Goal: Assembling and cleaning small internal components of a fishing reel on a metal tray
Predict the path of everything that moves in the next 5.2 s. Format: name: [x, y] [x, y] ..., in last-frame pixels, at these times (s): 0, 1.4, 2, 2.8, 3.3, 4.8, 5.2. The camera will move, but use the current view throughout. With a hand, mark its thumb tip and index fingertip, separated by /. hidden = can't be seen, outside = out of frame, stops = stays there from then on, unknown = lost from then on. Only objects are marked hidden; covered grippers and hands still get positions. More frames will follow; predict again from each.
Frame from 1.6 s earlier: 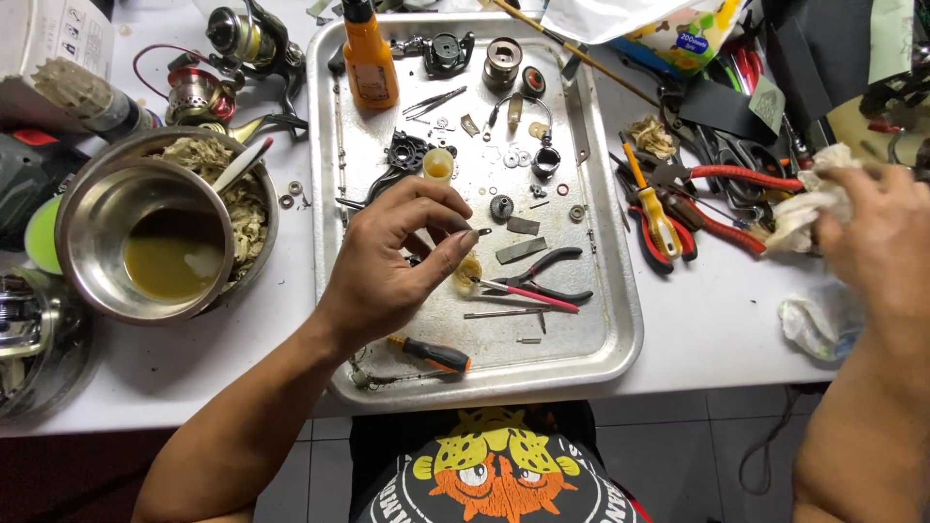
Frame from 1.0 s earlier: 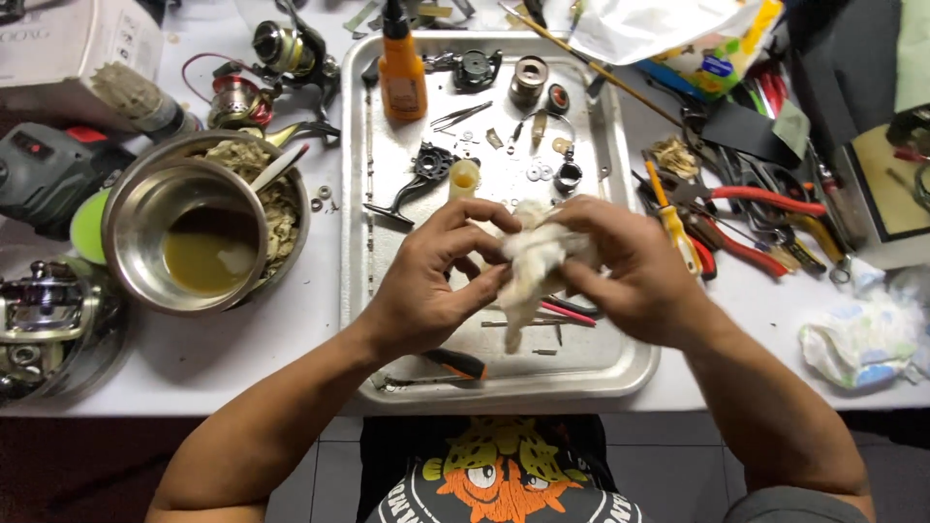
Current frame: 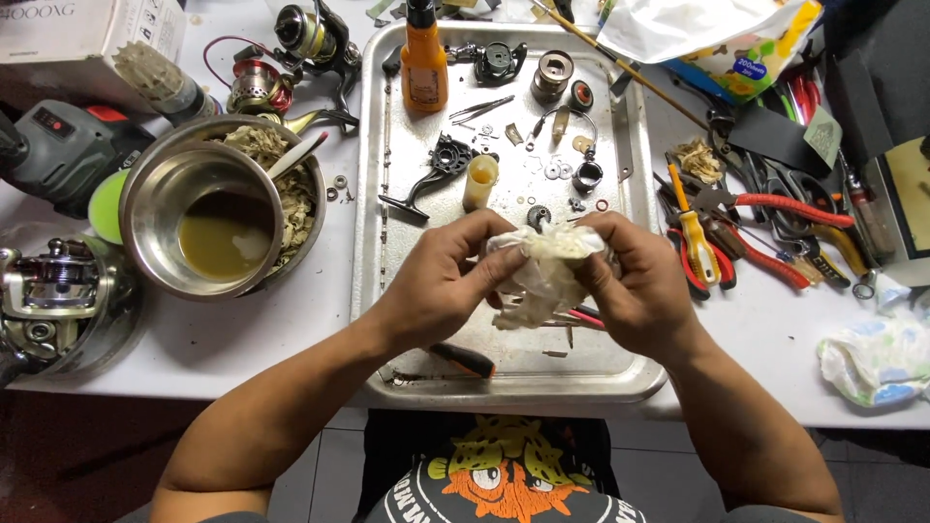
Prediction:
crumpled stained white tissue: [542, 272] [539, 301] [529, 299] [545, 285] [552, 288] [552, 292] [585, 285]
left hand: [523, 256]/[528, 255] [529, 285]/[523, 286] [524, 271]/[525, 285] [519, 257]/[525, 268] [523, 277]/[528, 270] [523, 266]/[525, 268] [518, 267]/[523, 270]
right hand: [571, 256]/[564, 257] [544, 275]/[533, 283] [547, 277]/[544, 281] [569, 272]/[561, 263] [564, 276]/[564, 270] [584, 261]/[576, 255] [642, 236]/[630, 233]

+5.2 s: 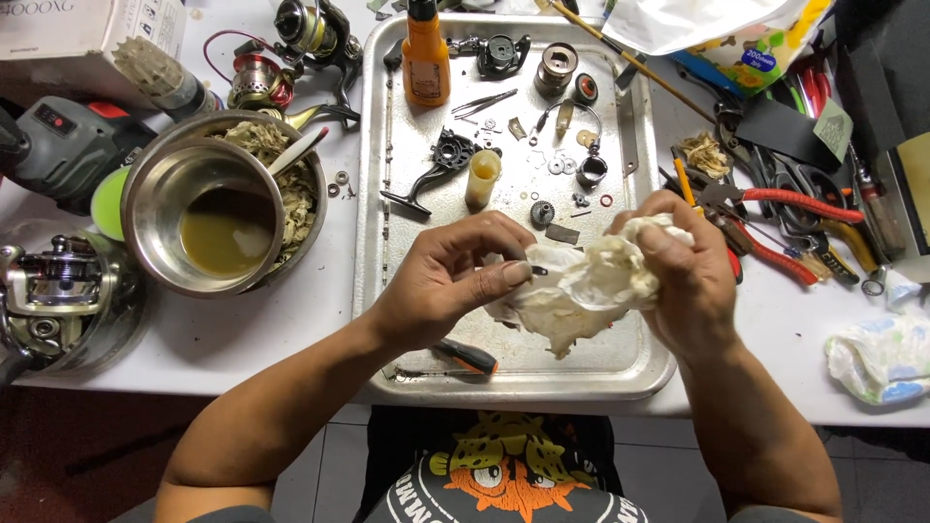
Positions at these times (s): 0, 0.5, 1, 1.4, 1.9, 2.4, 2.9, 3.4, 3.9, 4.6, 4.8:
crumpled stained white tissue: [589, 282] [546, 382] [577, 336] [570, 346] [567, 319] [572, 340] [575, 342] [571, 334] [573, 338] [579, 334] [578, 328]
small dark metal reel part: [536, 270] [567, 349] [546, 309] [541, 315] [537, 287] [544, 293] [542, 276] [542, 269] [539, 271] [540, 273] [535, 254]
left hand: [520, 264]/[526, 267] [550, 350]/[564, 348] [530, 314]/[537, 304] [527, 314]/[531, 313] [523, 290]/[520, 295] [527, 288]/[542, 284] [532, 271]/[536, 274] [531, 268]/[535, 271] [527, 267]/[535, 273] [528, 273]/[534, 273] [523, 259]/[525, 259]
right hand: [647, 232]/[635, 229] [587, 397]/[550, 270] [583, 335]/[565, 316] [569, 348]/[582, 349] [525, 322]/[544, 266] [570, 298]/[560, 318] [560, 297]/[564, 322] [555, 282]/[550, 278] [547, 290]/[559, 263] [551, 283]/[551, 277] [559, 283]/[571, 283]

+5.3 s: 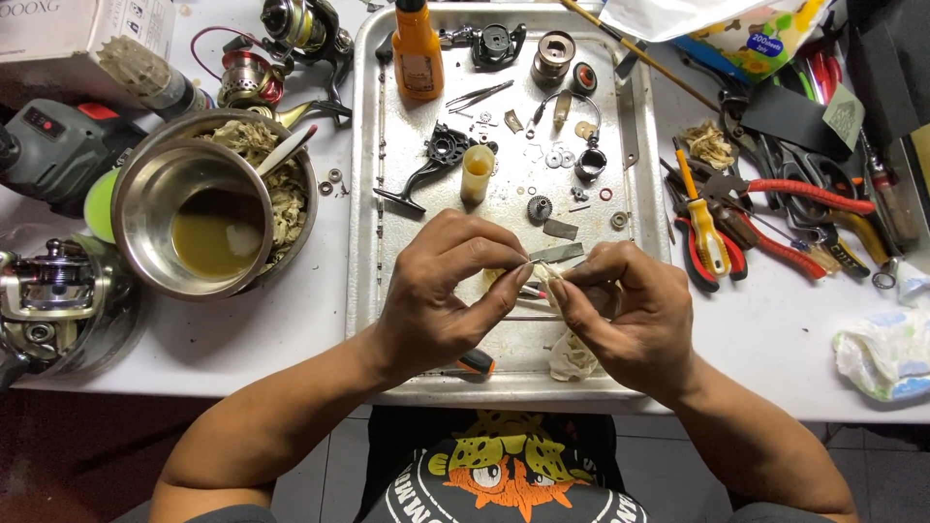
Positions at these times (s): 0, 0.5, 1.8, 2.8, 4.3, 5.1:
small dark metal reel part: [533, 263] [540, 266] [541, 272] [536, 293] [532, 273] [539, 266]
left hand: [525, 265]/[527, 272] [527, 274]/[532, 283] [527, 278]/[535, 287] [527, 292]/[535, 296] [517, 264]/[525, 267] [527, 267]/[532, 270]
right hand: [552, 284]/[564, 286] [564, 272]/[550, 277] [551, 273]/[545, 266] [543, 295]/[540, 293] [569, 278]/[563, 264] [553, 285]/[553, 276]

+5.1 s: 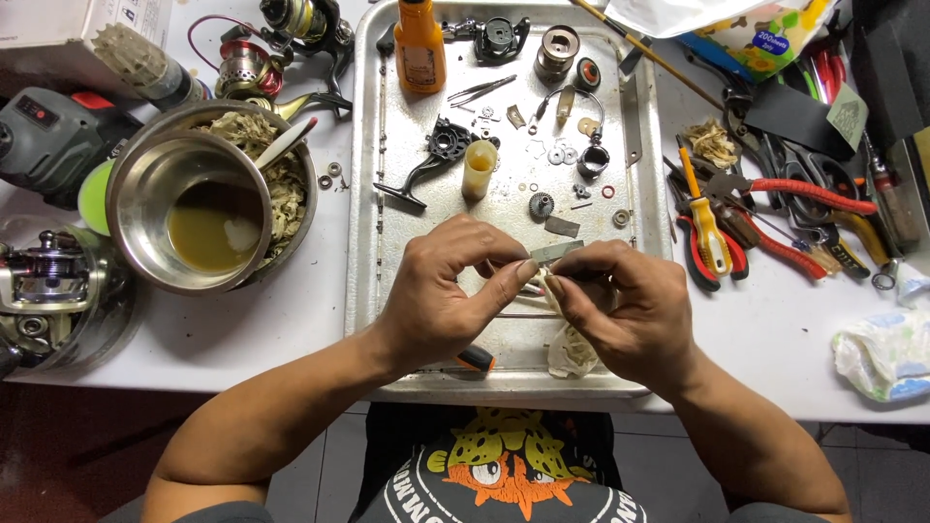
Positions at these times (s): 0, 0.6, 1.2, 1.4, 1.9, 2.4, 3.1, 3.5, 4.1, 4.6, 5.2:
crumpled stained white tissue: [570, 334] [570, 337] [576, 338] [573, 341] [573, 347] [592, 342] [559, 346] [559, 346] [559, 346] [618, 304] [762, 281]
small dark metal reel part: [542, 263] [545, 268] [549, 268] [545, 272] [544, 282] [535, 267] [539, 279] [532, 278] [532, 278] [532, 253] [504, 204]
left hand: [530, 264]/[535, 267] [534, 275]/[543, 275] [537, 269]/[545, 261] [536, 274]/[540, 268] [540, 285]/[530, 291] [527, 269]/[518, 281] [514, 290]/[524, 288] [515, 279]/[524, 291] [530, 283]/[523, 289] [517, 259]/[520, 266] [494, 221]/[492, 221]
right hand: [555, 283]/[555, 274] [553, 279]/[555, 278] [561, 272]/[552, 272] [555, 275]/[548, 278] [553, 294]/[543, 297] [604, 377]/[606, 374] [562, 285]/[562, 296] [549, 286]/[553, 287] [539, 288]/[542, 276] [690, 221]/[686, 217] [723, 177]/[742, 149]

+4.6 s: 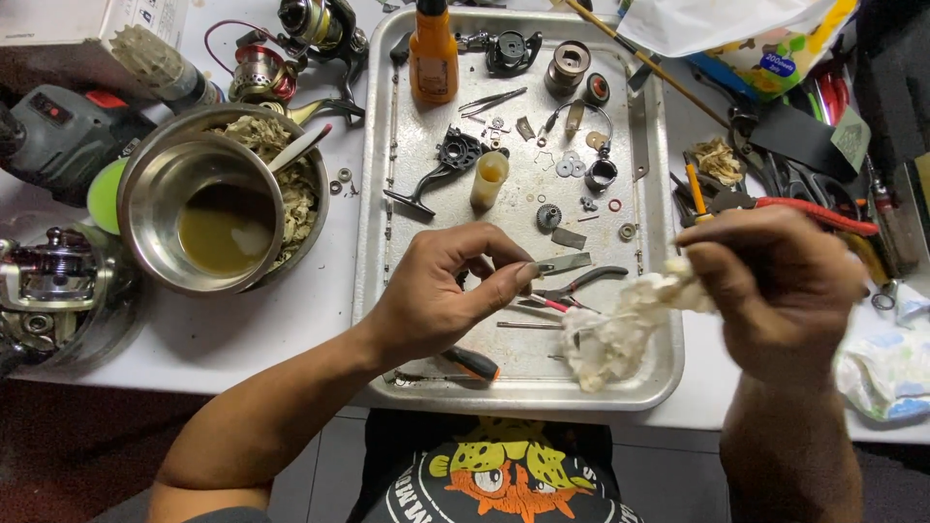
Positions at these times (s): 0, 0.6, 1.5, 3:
crumpled stained white tissue: [628, 320] [767, 299] [773, 277] [773, 277]
small dark metal reel part: [545, 267] [518, 217] [519, 237] [528, 268]
left hand: [530, 273]/[532, 280] [508, 234]/[505, 234] [508, 245]/[503, 249] [513, 266]/[516, 263]
right hand: [701, 240]/[697, 235] [730, 196]/[749, 169] outside/[583, 520] [542, 267]/[536, 266]

